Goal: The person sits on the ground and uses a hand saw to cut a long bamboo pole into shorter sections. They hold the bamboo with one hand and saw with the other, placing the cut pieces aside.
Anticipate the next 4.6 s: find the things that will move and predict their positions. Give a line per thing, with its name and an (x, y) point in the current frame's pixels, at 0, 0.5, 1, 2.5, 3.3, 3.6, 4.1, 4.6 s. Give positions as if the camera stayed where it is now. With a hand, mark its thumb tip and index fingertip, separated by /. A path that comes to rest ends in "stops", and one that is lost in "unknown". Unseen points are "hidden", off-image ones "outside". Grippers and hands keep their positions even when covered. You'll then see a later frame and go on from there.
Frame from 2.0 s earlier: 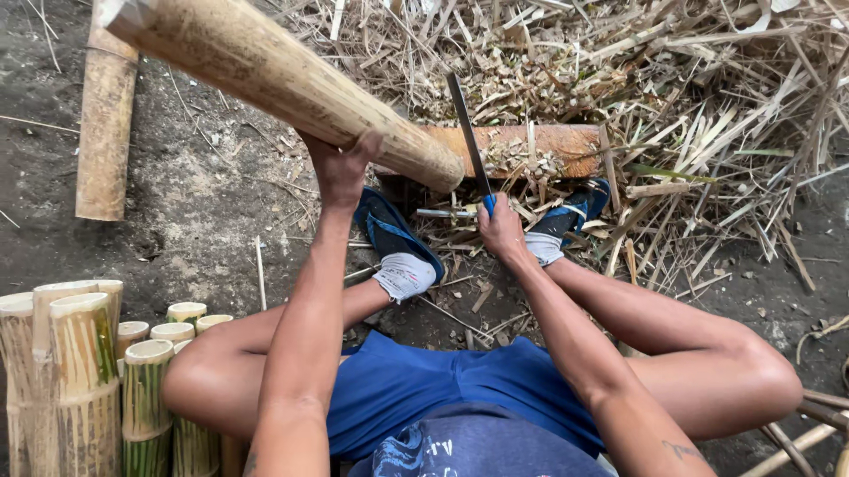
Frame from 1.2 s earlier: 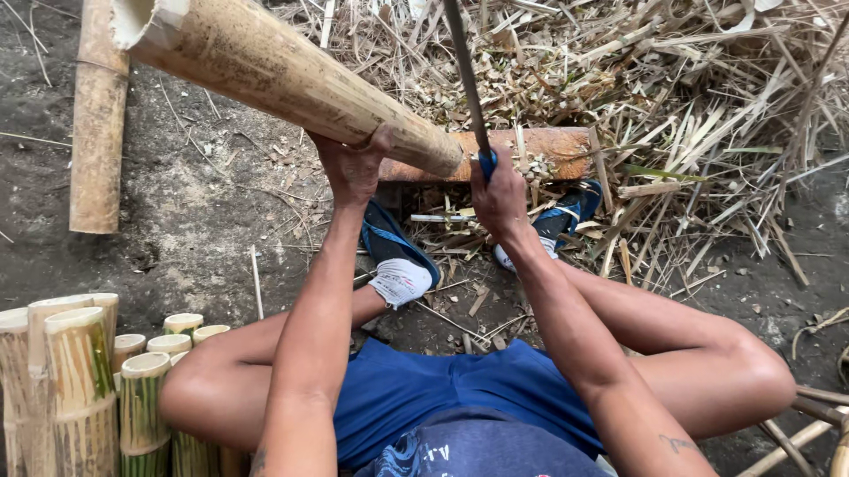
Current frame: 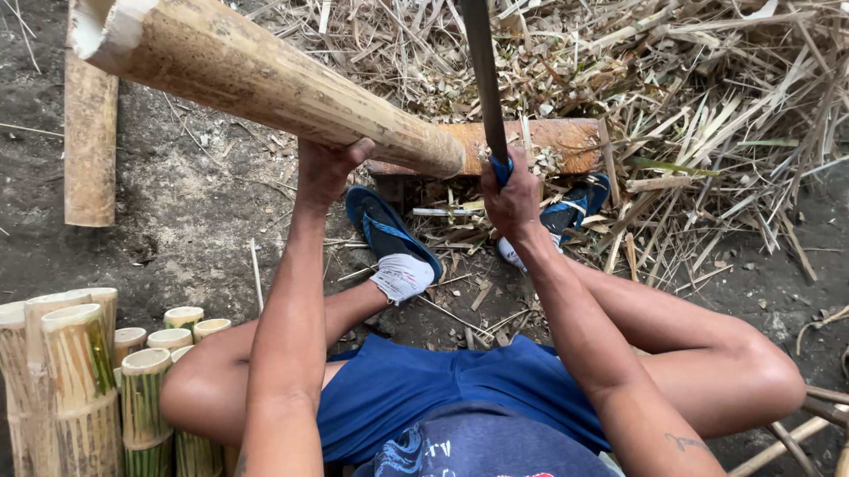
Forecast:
scraped pale bamboo tube: (265, 82) (258, 69) (250, 80) (254, 87) (247, 87) (242, 87) (249, 86) (251, 95)
machete with blue handle: (488, 90) (466, 138) (466, 91) (457, 146) (449, 95) (441, 121) (445, 123) (455, 110)
left hand: (372, 145)/(353, 109) (368, 116)/(283, 81) (364, 126)/(277, 99) (359, 131)/(281, 100) (364, 142)/(305, 107) (365, 139)/(312, 104) (366, 150)/(321, 105) (361, 141)/(297, 112)
right hand: (487, 164)/(495, 162) (478, 196)/(491, 190) (473, 170)/(485, 159) (468, 198)/(481, 193) (474, 179)/(482, 174) (469, 176)/(480, 169) (474, 181)/(483, 180) (474, 186)/(485, 180)

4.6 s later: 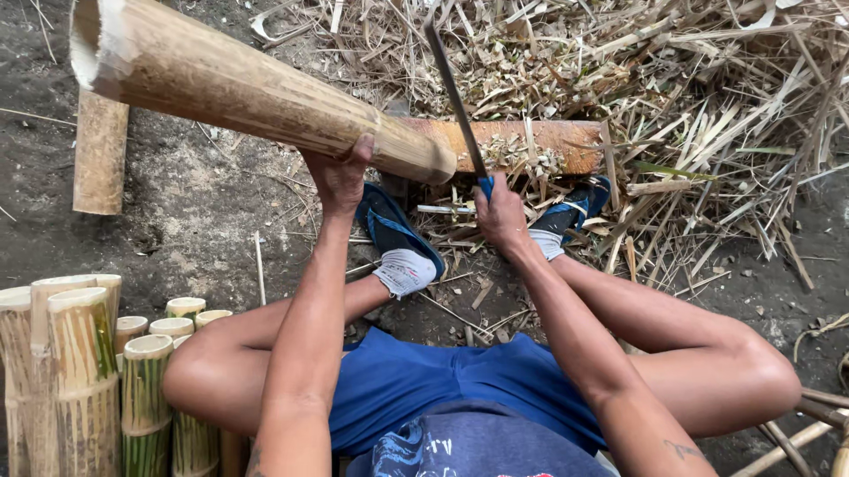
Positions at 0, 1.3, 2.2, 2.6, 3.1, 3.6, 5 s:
scraped pale bamboo tube: (259, 95) (249, 103) (271, 98) (264, 94) (275, 98) (282, 82) (294, 93)
machete with blue handle: (460, 113) (457, 139) (466, 89) (467, 91) (459, 118) (448, 133) (481, 108)
left hand: (367, 142)/(304, 113) (354, 141)/(280, 115) (375, 138)/(310, 113) (374, 143)/(323, 106) (377, 152)/(344, 113) (382, 150)/(317, 102) (389, 133)/(304, 103)
right hand: (478, 189)/(489, 183) (471, 199)/(482, 197) (478, 167)/(490, 161) (483, 169)/(494, 161) (480, 181)/(494, 178) (478, 194)/(486, 186) (491, 171)/(504, 170)

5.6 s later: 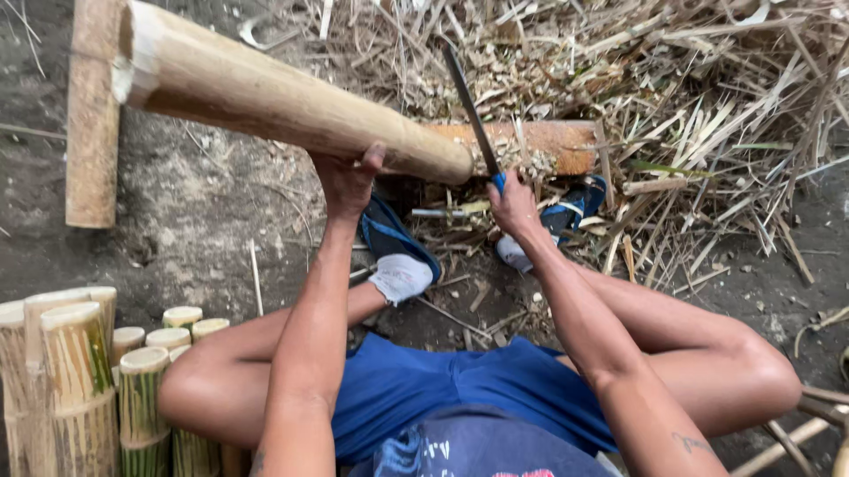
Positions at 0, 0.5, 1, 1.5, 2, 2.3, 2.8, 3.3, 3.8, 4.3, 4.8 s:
scraped pale bamboo tube: (289, 103) (279, 111) (272, 121) (270, 123) (118, 219) outside outside outside outside stops
mottled tan bamboo tube: (93, 113) (93, 113) (93, 113) (93, 113) (93, 113) (93, 113) (93, 113) (93, 113) (93, 113) outside outside
machete with blue handle: (475, 122) (468, 132) (478, 98) (459, 93) (451, 111) (374, 99) (162, 245) (69, 336) (143, 263) (201, 206) (206, 201)
left hand: (378, 149)/(315, 108) (362, 147)/(287, 128) (371, 160)/(304, 136) (363, 160)/(304, 136) (305, 151)/(221, 128) (139, 197)/outside (181, 411)/(76, 388) (258, 374)/(203, 356) (199, 236)/(163, 225) (177, 205)/(129, 244) (154, 200)/(142, 225)
right hand: (487, 180)/(500, 176) (481, 190)/(493, 186) (483, 180)/(495, 169) (481, 182)/(493, 176) (472, 182)/(485, 177) (405, 170)/(413, 170) (237, 289)/(250, 276) (166, 351)/(181, 329) (223, 283)/(243, 275) (260, 246)/(281, 237) (265, 244)/(282, 238)

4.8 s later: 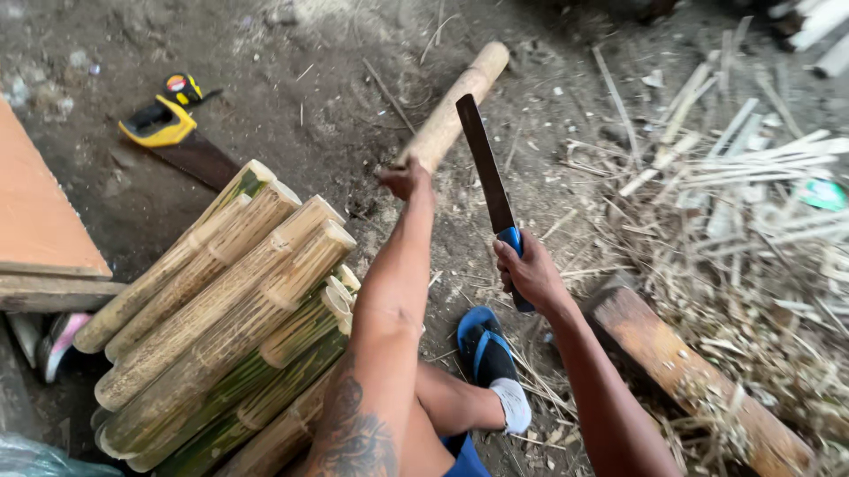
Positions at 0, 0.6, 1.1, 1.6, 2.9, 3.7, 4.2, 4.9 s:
mottled tan bamboo tube: (447, 117) (818, 322) outside outside outside outside outside outside
machete with blue handle: (492, 189) (694, 298) (629, 359) (649, 358) (732, 293) (655, 295) (720, 303) (641, 312)
left hand: (414, 154)/(387, 158) (720, 130)/(756, 101) (773, 314)/(794, 249) (723, 332)/(676, 211) (730, 303)/(675, 210) (723, 303)/(656, 214) (714, 299)/(640, 215) (742, 335)/(688, 236)
right hand: (497, 243)/(502, 249) (664, 347)/(659, 352) (607, 397)/(617, 397) (618, 413)/(631, 405) (668, 377)/(684, 375) (631, 377)/(645, 377) (660, 377)/(673, 381) (611, 366)/(627, 371)

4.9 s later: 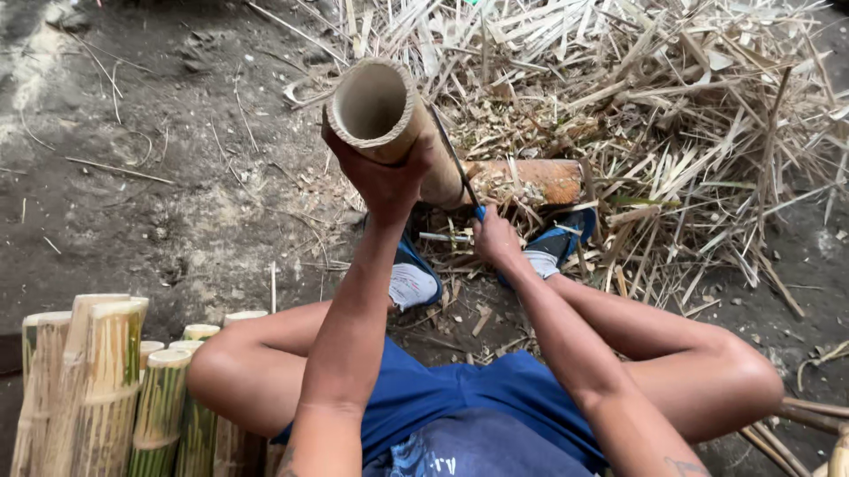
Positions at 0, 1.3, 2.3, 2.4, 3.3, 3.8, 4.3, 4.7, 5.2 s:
mottled tan bamboo tube: (414, 143) (391, 164) (390, 155) (391, 157) (386, 150) (377, 151) (393, 155) (380, 139) (377, 138)
machete with blue handle: (458, 166) (467, 168) (454, 146) (444, 160) (487, 184) (469, 169) (476, 169) (457, 144) (441, 155)
left hand: (426, 144)/(336, 109) (383, 176)/(310, 142) (388, 144)/(297, 140) (395, 147)/(299, 136) (362, 139)/(282, 132) (370, 158)/(275, 126) (385, 160)/(298, 128) (375, 144)/(283, 128) (373, 135)/(275, 132)
right hand: (473, 221)/(487, 214) (477, 204)/(479, 230) (462, 199)/(461, 212) (458, 199)/(457, 213) (482, 203)/(486, 223) (480, 217)/(483, 226) (480, 200)/(481, 225) (472, 201)/(466, 220) (459, 199)/(457, 217)

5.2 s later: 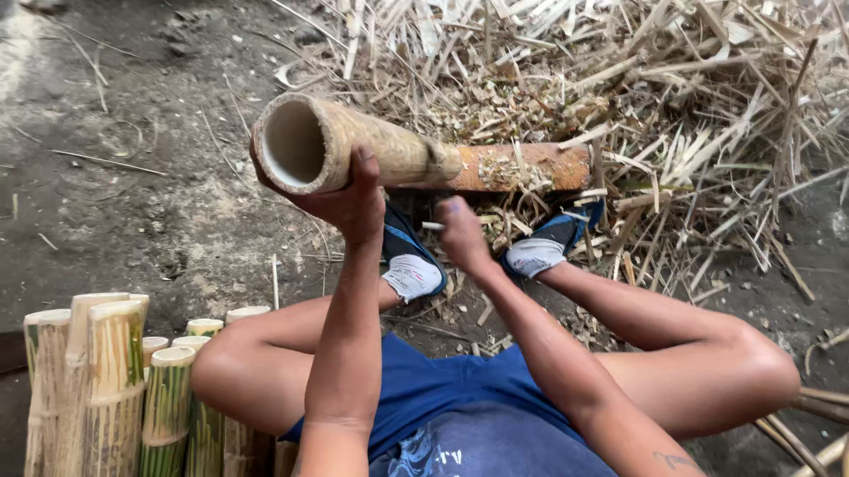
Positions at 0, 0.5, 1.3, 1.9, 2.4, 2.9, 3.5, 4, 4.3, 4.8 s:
mottled tan bamboo tube: (365, 151) (354, 152) (353, 160) (348, 157) (349, 157) (361, 160) (367, 159) (355, 136) (358, 150) (353, 157)
machete with blue handle: (432, 159) (438, 163) (357, 137) (394, 158) (429, 164) (472, 186) (448, 158) (434, 142) (460, 166) (467, 160)
left hand: (360, 149)/(258, 148) (337, 145)/(240, 153) (339, 174)/(269, 150) (335, 166)/(274, 138) (324, 159)/(286, 143) (315, 182)/(228, 142) (337, 175)/(252, 119) (338, 145)/(234, 127) (340, 152)/(241, 126) (332, 161)/(229, 135)
right hand: (452, 203)/(451, 221) (452, 206)/(448, 207) (430, 235)/(436, 233) (436, 216)/(441, 225) (447, 212)/(445, 223) (477, 226)/(480, 244) (458, 195)/(461, 219) (449, 189)/(447, 196) (460, 201)/(459, 212) (463, 203)/(464, 222)

